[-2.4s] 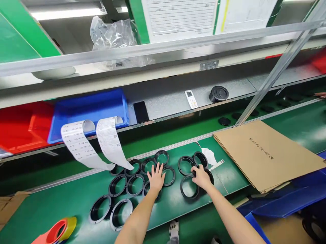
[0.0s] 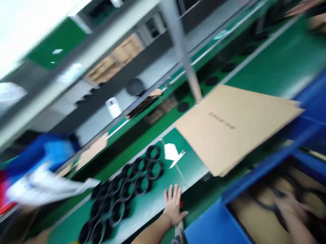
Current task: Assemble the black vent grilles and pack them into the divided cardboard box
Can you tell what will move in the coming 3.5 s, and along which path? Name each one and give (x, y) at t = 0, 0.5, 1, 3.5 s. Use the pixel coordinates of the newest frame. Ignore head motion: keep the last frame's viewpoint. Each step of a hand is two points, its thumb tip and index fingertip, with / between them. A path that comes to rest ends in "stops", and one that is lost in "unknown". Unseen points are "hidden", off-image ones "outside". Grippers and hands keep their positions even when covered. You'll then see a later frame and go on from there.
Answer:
brown cardboard liner sheet: (265, 217) hidden hidden outside
left hand: (187, 217)/(180, 191) (188, 224)/(184, 194) outside unknown

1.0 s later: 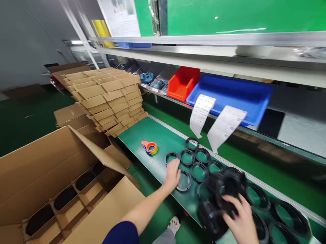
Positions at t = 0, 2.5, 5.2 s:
right hand: (221, 206)/(221, 195) outside unknown

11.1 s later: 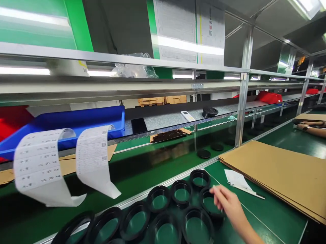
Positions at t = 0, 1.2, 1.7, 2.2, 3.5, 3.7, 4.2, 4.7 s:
round black vent grille: (204, 154) (177, 167) outside outside outside outside outside (195, 226)
right hand: (212, 190)/(209, 196) (184, 175)/(189, 177) outside (186, 235)/(177, 226) (199, 243)/(185, 241) outside/(184, 238) outside/(177, 243) outside/(188, 210)

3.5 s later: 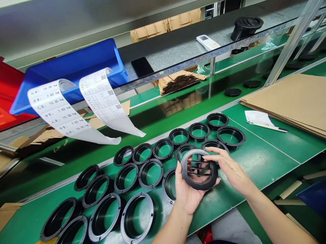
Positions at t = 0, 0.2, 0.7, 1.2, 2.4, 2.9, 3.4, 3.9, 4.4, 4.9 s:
round black vent grille: (199, 169) (199, 170) (207, 177) (210, 151) hidden hidden (212, 168) stops
round black vent grille: (232, 92) (232, 92) (232, 92) (232, 92) (225, 93) (204, 96) (197, 121) (182, 173) (188, 173) (189, 170)
left hand: (179, 161)/(199, 158) (179, 161)/(197, 157) (194, 166)/(210, 162) (211, 177)/(201, 165) unknown
right hand: (218, 161)/(205, 159) (218, 169)/(203, 158) (206, 198)/(198, 161) (206, 168)/(204, 142) (226, 93)/(227, 94) (208, 96)/(211, 96) (173, 209)/(168, 195) (182, 168)/(174, 165) (200, 160)/(187, 161) (207, 159)/(191, 153)

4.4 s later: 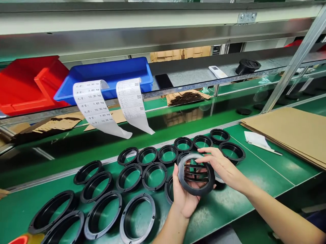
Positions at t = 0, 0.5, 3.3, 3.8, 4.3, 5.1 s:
round black vent grille: (196, 174) (198, 170) hidden hidden hidden (230, 148)
round black vent grille: (243, 111) (243, 111) (234, 110) (226, 112) (198, 131) (190, 164)
right hand: (210, 161)/(197, 163) (216, 161)/(200, 156) (233, 115)/(231, 115) (230, 113)/(228, 114) (203, 136)/(197, 132) (196, 157)/(187, 159)

